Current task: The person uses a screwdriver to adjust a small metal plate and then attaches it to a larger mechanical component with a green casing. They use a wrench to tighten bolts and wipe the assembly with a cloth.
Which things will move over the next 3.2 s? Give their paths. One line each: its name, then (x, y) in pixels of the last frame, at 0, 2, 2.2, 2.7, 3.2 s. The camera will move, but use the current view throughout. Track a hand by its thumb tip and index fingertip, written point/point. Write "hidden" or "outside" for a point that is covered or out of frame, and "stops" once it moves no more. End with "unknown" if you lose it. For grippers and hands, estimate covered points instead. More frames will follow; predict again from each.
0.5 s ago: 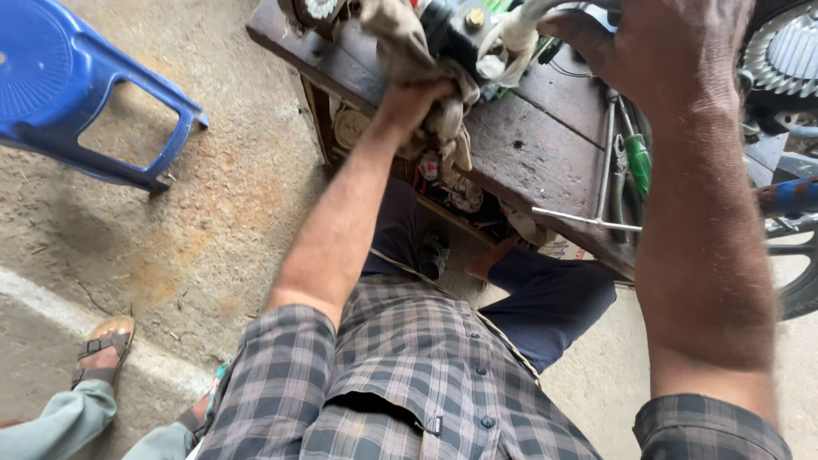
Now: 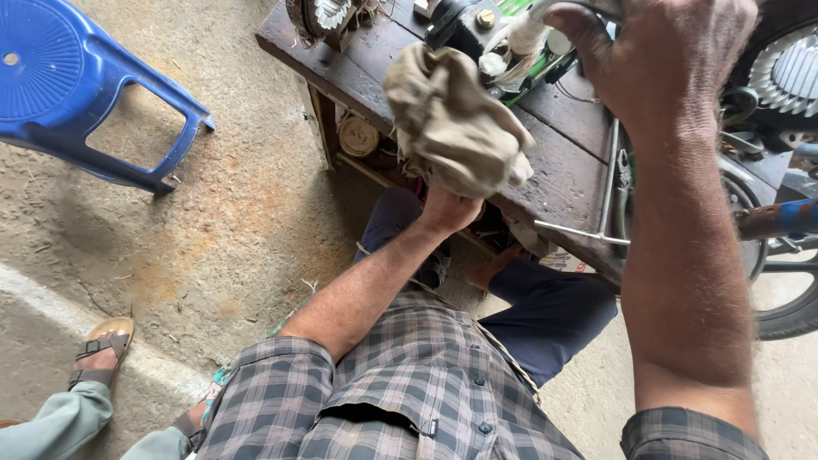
beige cloth rag: (454, 121) (319, 50) (299, 61) (421, 74) (486, 119)
mechanical assembly with green casing and handle: (496, 45) (491, 40) (517, 69) (584, 51) (561, 92)
left hand: (492, 155)/(488, 137) (355, 71)/(308, 28) (326, 102)/(300, 62) (536, 86)/(516, 75) (495, 176)/(492, 165)
right hand: (573, 44)/outside outside outside (606, 59)/(613, 84) (623, 75)/(621, 108)

